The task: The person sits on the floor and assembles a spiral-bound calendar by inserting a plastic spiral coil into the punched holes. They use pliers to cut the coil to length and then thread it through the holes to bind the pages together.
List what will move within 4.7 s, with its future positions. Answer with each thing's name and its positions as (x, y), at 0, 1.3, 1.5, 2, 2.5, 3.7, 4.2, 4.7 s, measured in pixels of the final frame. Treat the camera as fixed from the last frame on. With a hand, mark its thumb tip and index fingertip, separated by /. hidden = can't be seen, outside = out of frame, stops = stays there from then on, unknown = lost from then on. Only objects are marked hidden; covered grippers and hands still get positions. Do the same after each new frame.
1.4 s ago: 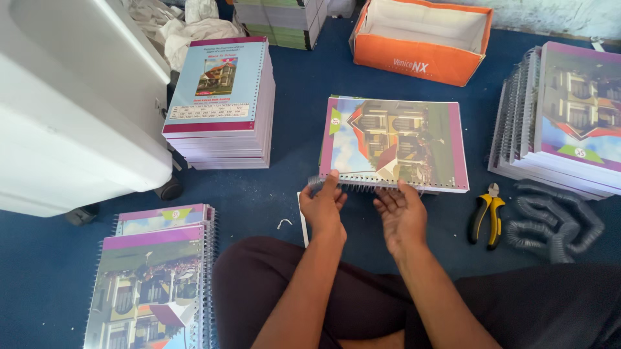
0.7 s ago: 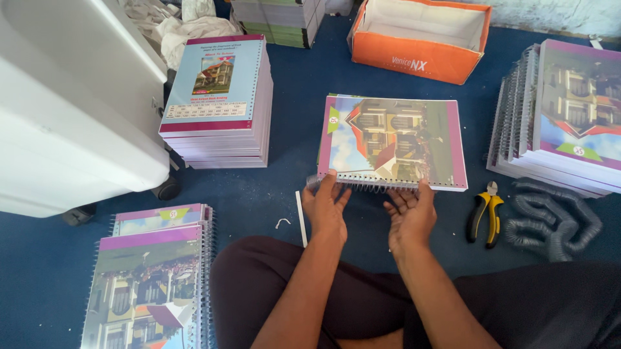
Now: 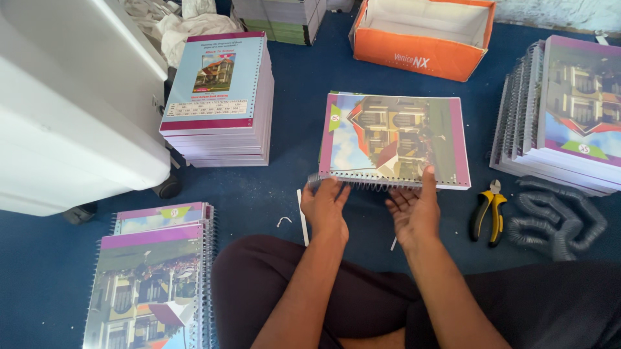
right hand: (431, 171)/(409, 181) (390, 181)/(393, 176) (394, 175)/(392, 180) (391, 182)/(393, 176) (394, 179)/(391, 174) (435, 180)/(415, 180) (417, 176)/(407, 175) (410, 174)/(397, 179)

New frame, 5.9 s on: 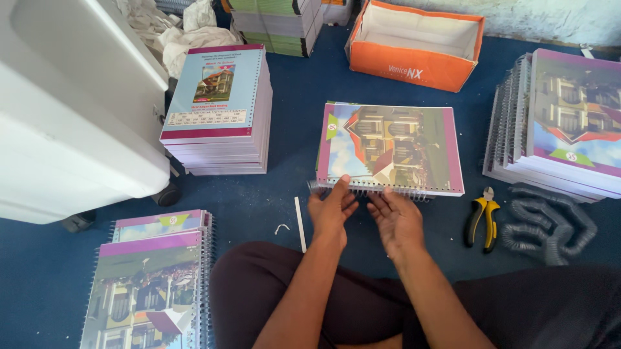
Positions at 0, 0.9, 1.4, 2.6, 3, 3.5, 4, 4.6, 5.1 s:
left hand: (346, 179)/(332, 180) (343, 181)/(326, 185) (333, 176)/(331, 186) (339, 185)/(338, 185) (331, 185)/(335, 182) (337, 177)/(335, 190) (341, 184)/(338, 188) (362, 190)/(355, 183) (334, 182)/(341, 180)
right hand: (390, 188)/(385, 185) (409, 181)/(399, 195) (427, 188)/(407, 190) (436, 188)/(420, 188) (437, 184)/(420, 191) (424, 185)/(411, 183) (424, 178)/(400, 189) (406, 181)/(389, 188) (386, 182)/(382, 193)

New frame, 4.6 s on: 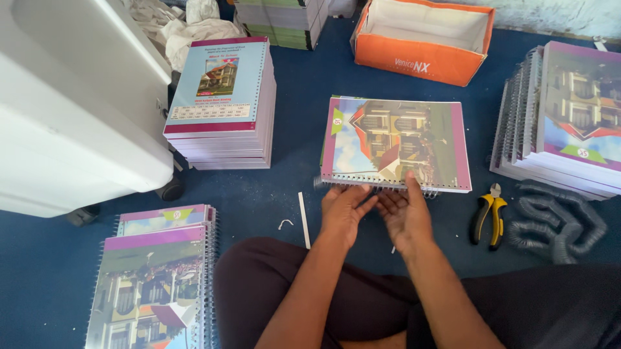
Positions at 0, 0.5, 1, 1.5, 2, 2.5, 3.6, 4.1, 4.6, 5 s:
left hand: (365, 185)/(358, 177) (337, 176)/(344, 174) (333, 172)/(340, 175) (332, 171)/(338, 175) (340, 170)/(339, 182) (334, 170)/(340, 183) (338, 170)/(339, 184) (336, 170)/(342, 181) (331, 177)/(336, 173) (340, 171)/(337, 182)
right hand: (410, 175)/(393, 182) (390, 177)/(386, 187) (405, 179)/(406, 185) (420, 181)/(416, 181) (400, 183)/(403, 179) (384, 188)/(392, 177) (425, 179)/(410, 184) (449, 177)/(423, 187) (447, 182)/(425, 186) (436, 182)/(420, 178)

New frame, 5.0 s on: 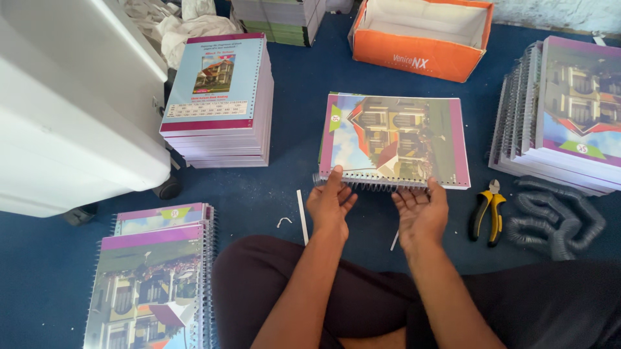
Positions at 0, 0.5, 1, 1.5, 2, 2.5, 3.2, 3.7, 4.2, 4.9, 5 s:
left hand: (338, 168)/(335, 180) (352, 175)/(347, 179) (335, 176)/(328, 172) (338, 173)/(326, 175) (338, 171)/(329, 177) (339, 171)/(328, 178) (337, 170)/(330, 175) (344, 172)/(332, 177) (339, 172)/(328, 171) stops
right hand: (435, 179)/(419, 175) (430, 173)/(404, 179) (401, 171)/(390, 184) (386, 176)/(383, 180) (382, 183)/(385, 176) (396, 180)/(389, 176) (409, 175)/(399, 180) (447, 184)/(422, 180) (449, 177)/(428, 182) (445, 177)/(425, 179) (434, 179)/(420, 175)

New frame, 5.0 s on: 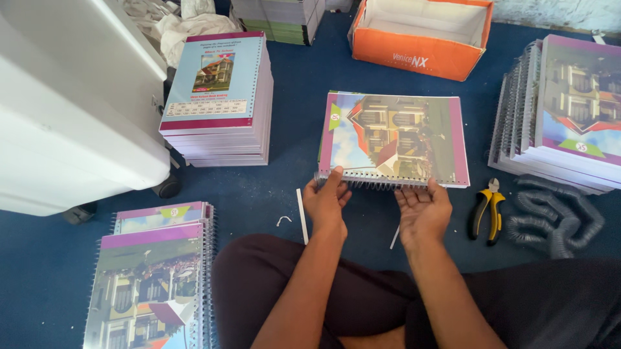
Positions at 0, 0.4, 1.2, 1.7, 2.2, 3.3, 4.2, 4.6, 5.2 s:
left hand: (339, 170)/(327, 173) (345, 174)/(334, 169) (345, 170)/(329, 176) (345, 170)/(333, 174) (337, 168)/(337, 178) (329, 166)/(337, 179) (333, 176)/(338, 172) (335, 168)/(338, 181) (337, 166)/(339, 179)
right hand: (435, 178)/(420, 175) (434, 171)/(417, 181) (400, 178)/(400, 174) (423, 178)/(409, 176) (431, 176)/(420, 174) (457, 182)/(431, 179) (457, 171)/(433, 185) (456, 178)/(438, 180) (425, 179)/(414, 173)

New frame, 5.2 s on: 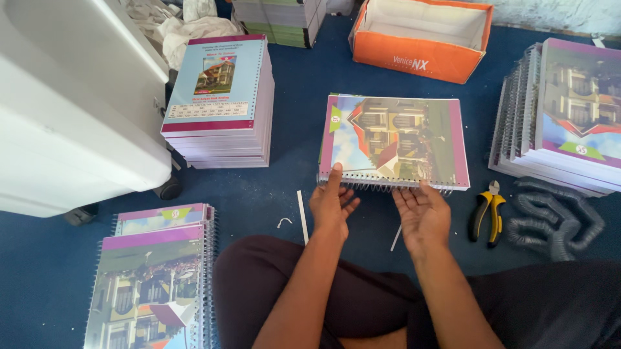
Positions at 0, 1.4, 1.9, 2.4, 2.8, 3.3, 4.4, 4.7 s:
left hand: (338, 168)/(340, 180) (362, 168)/(364, 176) (331, 179)/(331, 175) (336, 172)/(338, 177) (340, 175)/(340, 180) (327, 175)/(337, 171) (333, 191)/(337, 179) (342, 188)/(338, 174)
right hand: (426, 180)/(415, 174) (389, 186)/(390, 179) (400, 178)/(392, 176) (458, 186)/(435, 181) (450, 185)/(431, 191) (442, 181)/(435, 185) (459, 182)/(435, 181) (464, 185)/(441, 181)

